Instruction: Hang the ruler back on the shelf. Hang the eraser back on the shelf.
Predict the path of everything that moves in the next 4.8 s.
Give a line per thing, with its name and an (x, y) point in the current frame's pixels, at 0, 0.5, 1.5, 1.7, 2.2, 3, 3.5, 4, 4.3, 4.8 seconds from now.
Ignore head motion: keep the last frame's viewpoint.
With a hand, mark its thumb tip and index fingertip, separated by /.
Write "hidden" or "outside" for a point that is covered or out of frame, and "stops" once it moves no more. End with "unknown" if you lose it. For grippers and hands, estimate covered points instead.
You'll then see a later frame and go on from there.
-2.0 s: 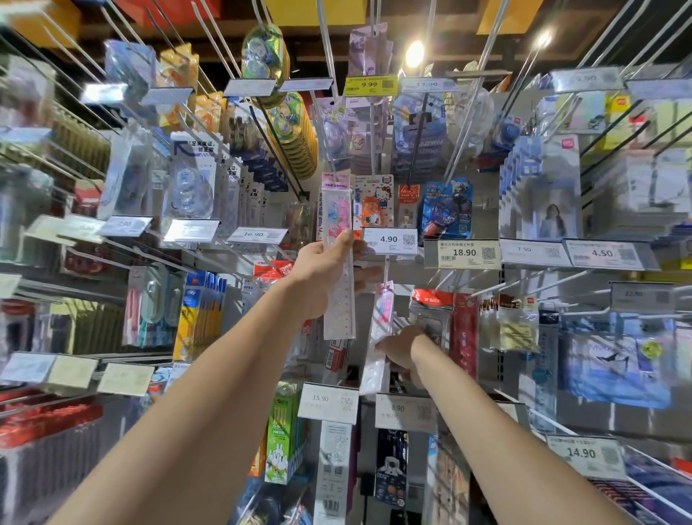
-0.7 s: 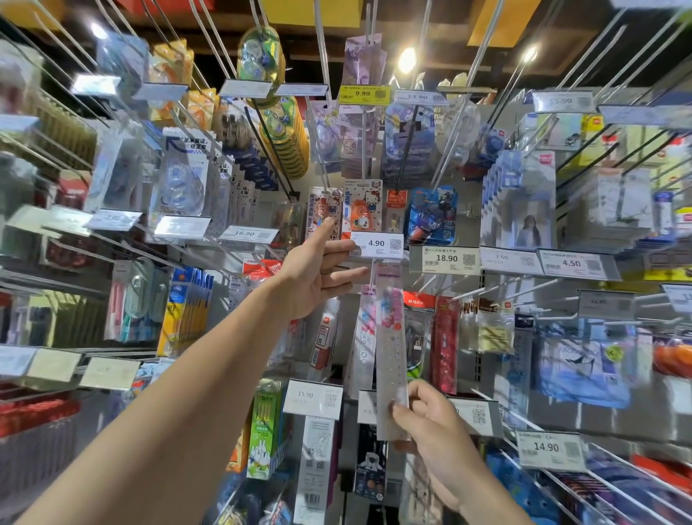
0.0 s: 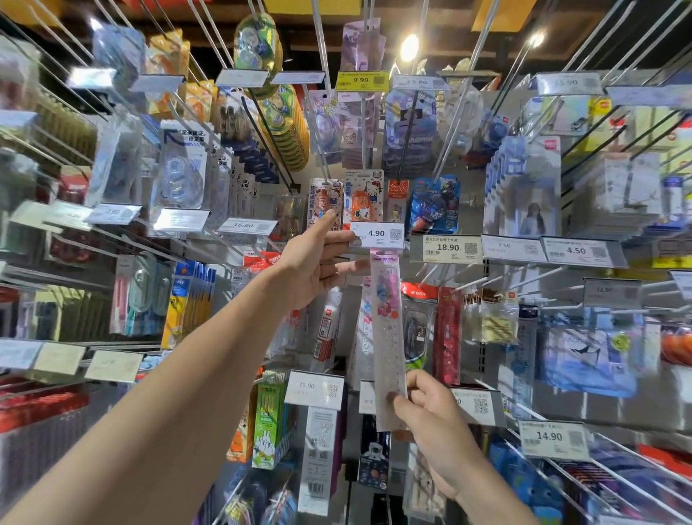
pink ruler in clear sleeve: (388, 340) (380, 336) (367, 329) (368, 327) (368, 327) hidden hidden hidden hidden hidden
left hand: (336, 212)/(355, 239) (335, 216)/(355, 240) (344, 224)/(356, 241) (350, 243)/(355, 240) (280, 295)/(287, 298) unknown
right hand: (391, 394)/(386, 397) (384, 389)/(374, 379) (370, 344)/(368, 345) (364, 345)/(371, 336) (301, 311)/(307, 307) outside unknown

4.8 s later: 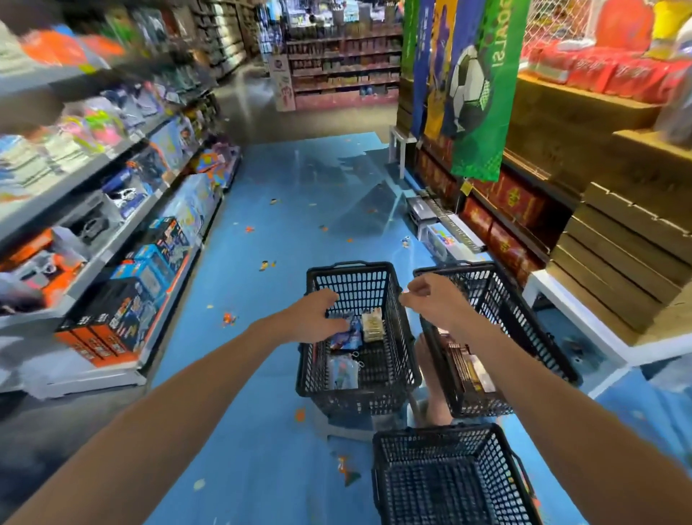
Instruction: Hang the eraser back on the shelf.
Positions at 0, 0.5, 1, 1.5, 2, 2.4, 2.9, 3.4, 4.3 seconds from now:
beige eraser pack with brown header: (373, 325) (373, 325) (372, 320) (373, 320) (374, 320) (370, 316) (393, 320) (467, 334) hidden
left hand: (348, 324)/(339, 309) (360, 300)/(352, 299) (369, 324)/(365, 330) (373, 326)/(374, 329) (373, 327)/(372, 326) (365, 323)/(366, 320) (385, 323)/(384, 319) (452, 336)/(456, 341) unknown
right hand: (398, 298)/(409, 292) (374, 289)/(382, 292) (372, 317)/(373, 319) (370, 318)/(368, 321) (369, 318)/(373, 319) (367, 312)/(369, 313) (391, 318)/(391, 317) (468, 331)/(460, 331) unknown

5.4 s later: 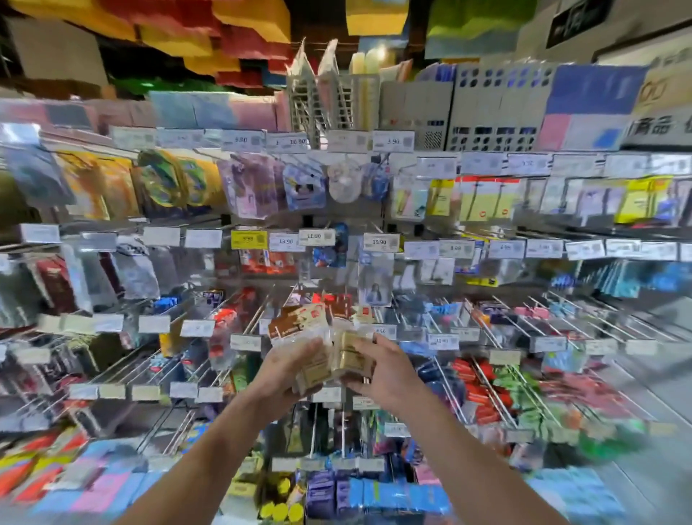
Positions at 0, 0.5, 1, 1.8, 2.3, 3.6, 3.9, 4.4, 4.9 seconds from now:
beige eraser pack with brown header: (353, 344) (415, 368) (383, 371) (380, 362) (383, 347) (378, 356) (377, 349) (377, 357) hidden
beige eraser pack with brown header: (303, 349) (365, 339) (359, 363) (361, 367) (362, 378) (348, 374) (348, 375) (348, 377) (371, 364)
left hand: (318, 342)/(326, 353) (374, 337)/(372, 346) (368, 364)/(368, 360) (369, 366)/(372, 364) (370, 379)/(371, 373) (361, 374)/(356, 360) (360, 372)/(356, 364) stops
right hand: (345, 348)/(349, 342) (414, 371)/(418, 366) (382, 368)/(381, 366) (380, 351)/(378, 352) (380, 351)/(381, 347) (376, 349)/(379, 349) (379, 348)/(379, 349) (355, 369)/(363, 377) (375, 362)/(380, 370)

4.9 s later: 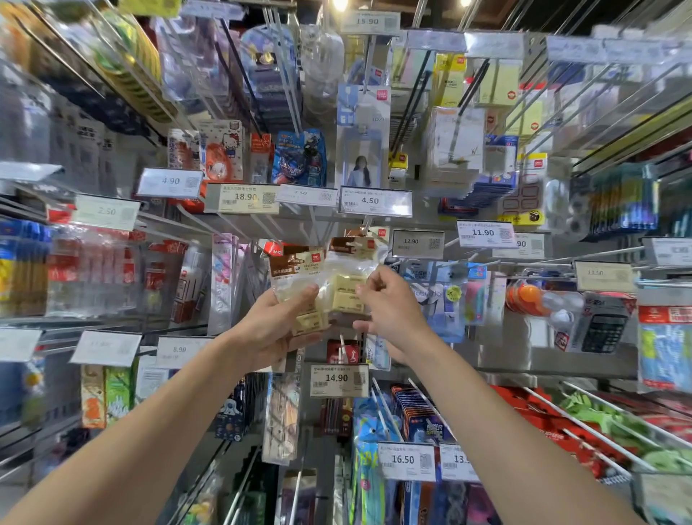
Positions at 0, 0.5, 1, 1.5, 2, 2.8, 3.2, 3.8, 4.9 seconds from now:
beige eraser pack with brown header: (350, 279) (361, 261) (358, 261) (366, 260) (362, 263) (364, 260) (363, 266) (365, 261) hidden
beige eraser pack with brown header: (299, 292) (304, 296) (302, 297) (302, 300) (304, 300) (303, 301) (304, 301) (314, 296) (363, 259)
left hand: (319, 285)/(329, 292) (320, 290)/(329, 298) (324, 305)/(326, 302) (326, 305)/(323, 303) (326, 305)/(324, 298) (325, 305)/(328, 300) (317, 313)/(312, 301) (329, 314)/(334, 300) (312, 292)/(324, 307)
right hand: (358, 286)/(366, 294) (373, 257)/(381, 262) (372, 261)/(375, 269) (382, 247)/(389, 259) (377, 250)/(382, 257) (380, 260)/(386, 268) (377, 274)/(374, 273) (317, 295)/(331, 306) (377, 250)/(384, 262)

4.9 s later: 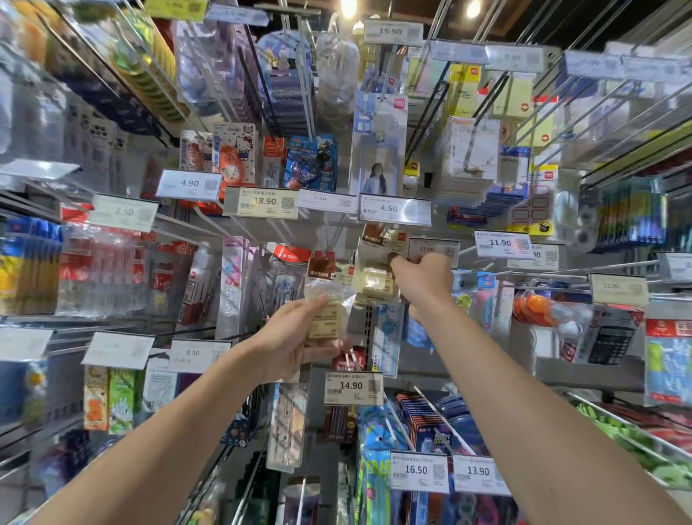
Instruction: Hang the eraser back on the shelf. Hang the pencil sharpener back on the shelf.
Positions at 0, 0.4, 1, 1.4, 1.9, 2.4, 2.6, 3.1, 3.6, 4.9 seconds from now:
beige eraser pack with brown header: (328, 300) (328, 299) (333, 302) (374, 274) (381, 265) (376, 272) (381, 272) (381, 272) (381, 272) hidden
left hand: (328, 298)/(338, 313) (326, 304)/(334, 314) (328, 312)/(343, 320) (336, 304)/(346, 325) (332, 302)/(343, 322) (335, 309)/(345, 324) (341, 316)/(345, 325) (291, 305)/(288, 303) outside unknown
right hand: (392, 257)/(399, 269) (387, 271)/(389, 289) (333, 306)/(336, 321) (382, 254)/(384, 276) (390, 262)/(399, 279) (384, 281)/(387, 286) (385, 297)/(389, 320) (315, 304)/(325, 306) outside unknown

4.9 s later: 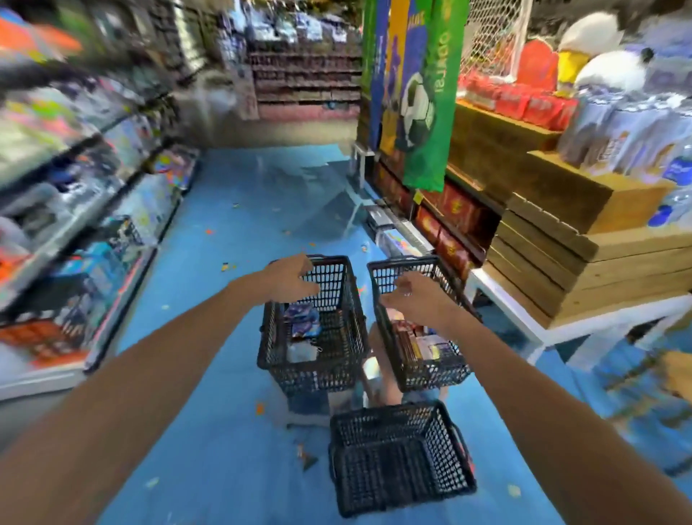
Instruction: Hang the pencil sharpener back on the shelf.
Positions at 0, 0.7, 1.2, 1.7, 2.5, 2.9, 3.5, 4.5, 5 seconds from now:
bunch of blue pencil sharpener packs: (302, 319) (302, 319) (306, 313) (307, 318) (310, 319) (315, 319) (319, 309) (402, 287) outside
left hand: (319, 288)/(310, 268) (292, 287)/(289, 288) (302, 309)/(292, 300) (309, 313)/(287, 311) (318, 323)/(306, 326) (321, 318)/(312, 321) (319, 312)/(317, 308) (394, 300)/(401, 284) outside
right hand: (382, 298)/(399, 294) (311, 286)/(322, 291) (304, 306)/(321, 319) (309, 321)/(312, 324) (311, 315)/(308, 319) (317, 318)/(312, 320) (318, 308)/(319, 311) (396, 288)/(401, 284) outside

